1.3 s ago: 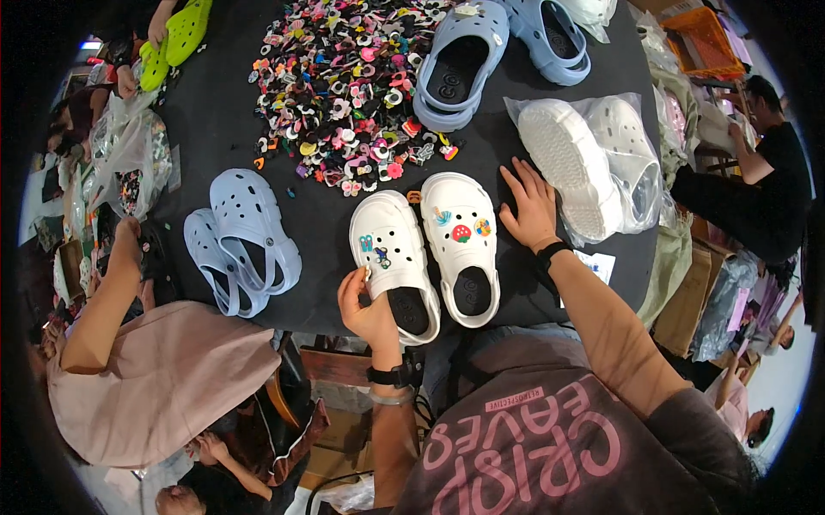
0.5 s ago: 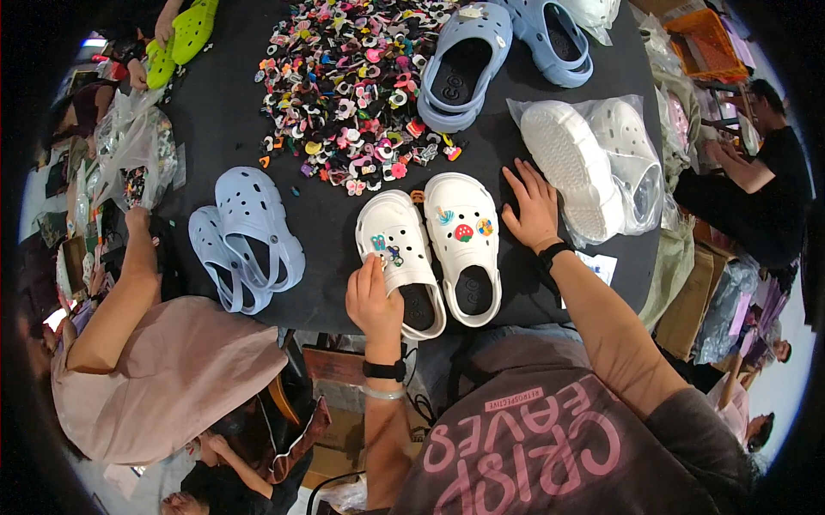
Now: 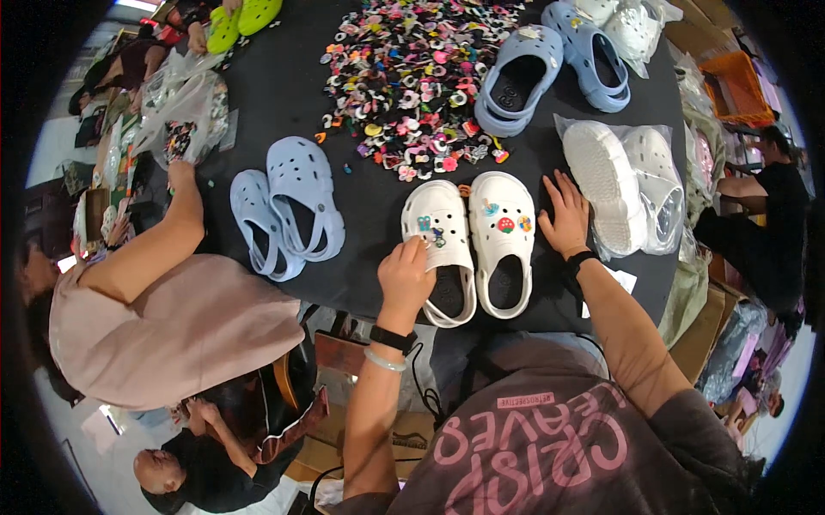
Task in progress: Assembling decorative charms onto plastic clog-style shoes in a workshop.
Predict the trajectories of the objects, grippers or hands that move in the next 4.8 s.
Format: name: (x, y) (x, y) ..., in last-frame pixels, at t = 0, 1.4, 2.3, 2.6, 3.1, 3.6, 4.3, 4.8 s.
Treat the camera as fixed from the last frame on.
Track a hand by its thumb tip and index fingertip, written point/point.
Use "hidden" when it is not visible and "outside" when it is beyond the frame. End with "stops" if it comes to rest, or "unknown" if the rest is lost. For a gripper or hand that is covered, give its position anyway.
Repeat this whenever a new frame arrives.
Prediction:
right hand: (546, 213)/(548, 178) (438, 255)/(433, 254) (431, 254)/(428, 240) (432, 256)/(428, 244) (421, 245)/(426, 236) (425, 243)/(432, 239) (422, 241)/(428, 237) (417, 245)/(426, 241)

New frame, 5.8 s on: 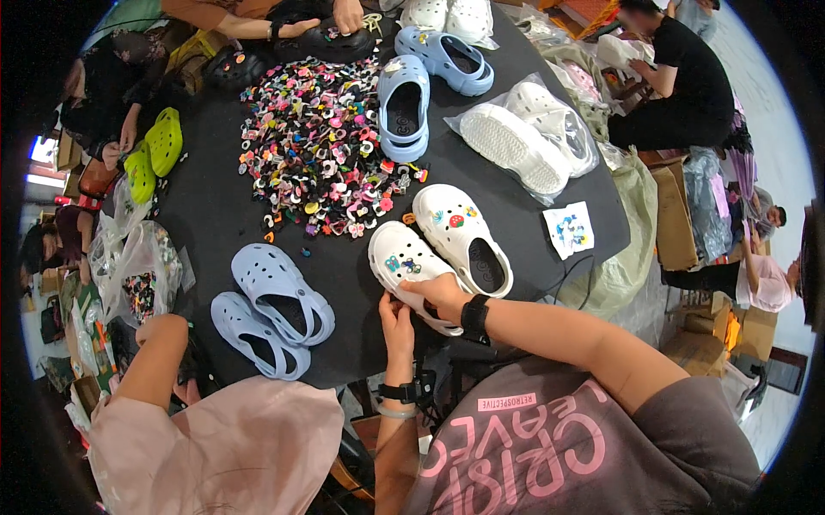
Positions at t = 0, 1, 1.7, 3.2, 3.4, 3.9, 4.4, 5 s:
white clog with butterfly charm: (414, 276) (417, 278) (411, 289) (385, 294) (391, 285) stops
left hand: (404, 302)/(391, 287) (403, 290)/(398, 286) (420, 317)/(387, 298) (390, 299)/(394, 295) (409, 286)/(399, 279) (406, 288)/(397, 279) (415, 288)/(403, 282) (412, 293)/(406, 286)
right hand: (400, 283)/(406, 278) (483, 268)/(465, 269) (771, 318)/(787, 344) (763, 344)/(742, 349) (801, 341)/(773, 345) (704, 300)/(689, 327) (414, 221)/(402, 211) (397, 234)/(392, 226)

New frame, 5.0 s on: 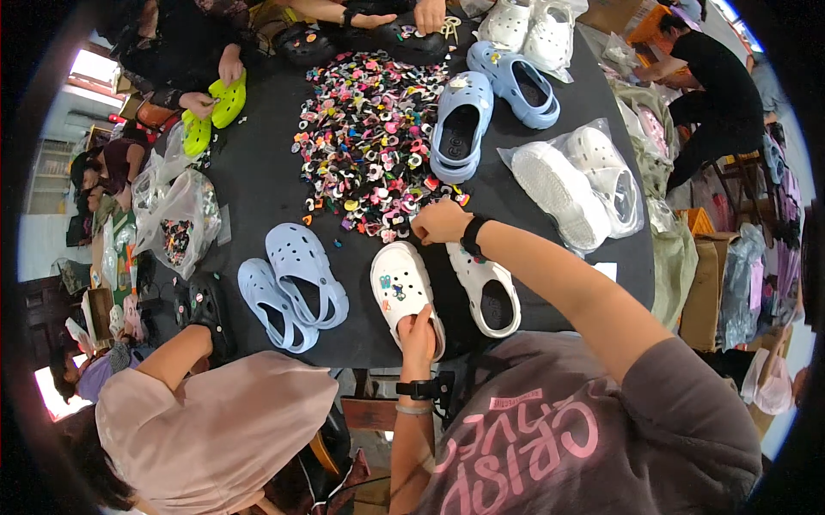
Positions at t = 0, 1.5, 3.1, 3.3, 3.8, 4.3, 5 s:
round yellow-orange charm: hidden (411, 283) (416, 263) (414, 259) (406, 270) (405, 272) hidden
left hand: (425, 306)/(422, 298) (415, 297)/(408, 284) (413, 294)/(407, 279) (413, 295)/(406, 281) (415, 294)/(408, 278) (412, 296)/(408, 281) (416, 299)/(406, 287)
right hand: (427, 248)/(424, 239) (410, 287)/(417, 272) (416, 261)/(420, 261) (414, 258)/(416, 257) (404, 271)/(411, 262) (407, 271)/(411, 261) (426, 219)/(415, 213)

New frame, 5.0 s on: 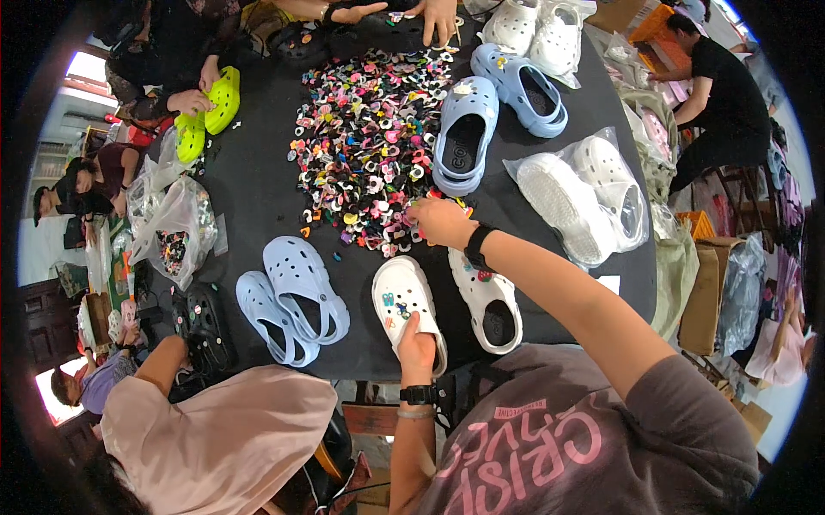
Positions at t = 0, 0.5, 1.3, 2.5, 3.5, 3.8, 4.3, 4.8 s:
blue swirl lollipop charm: hidden hidden hidden (412, 331) (408, 287) (407, 287) (409, 286) (416, 300)
right hand: (426, 231)/(415, 225) (444, 226)/(435, 228) (424, 230)/(423, 222) (423, 343)/(408, 321) (410, 286)/(416, 281) (411, 287)/(416, 282) (409, 287)/(417, 284) (417, 299)/(423, 297)

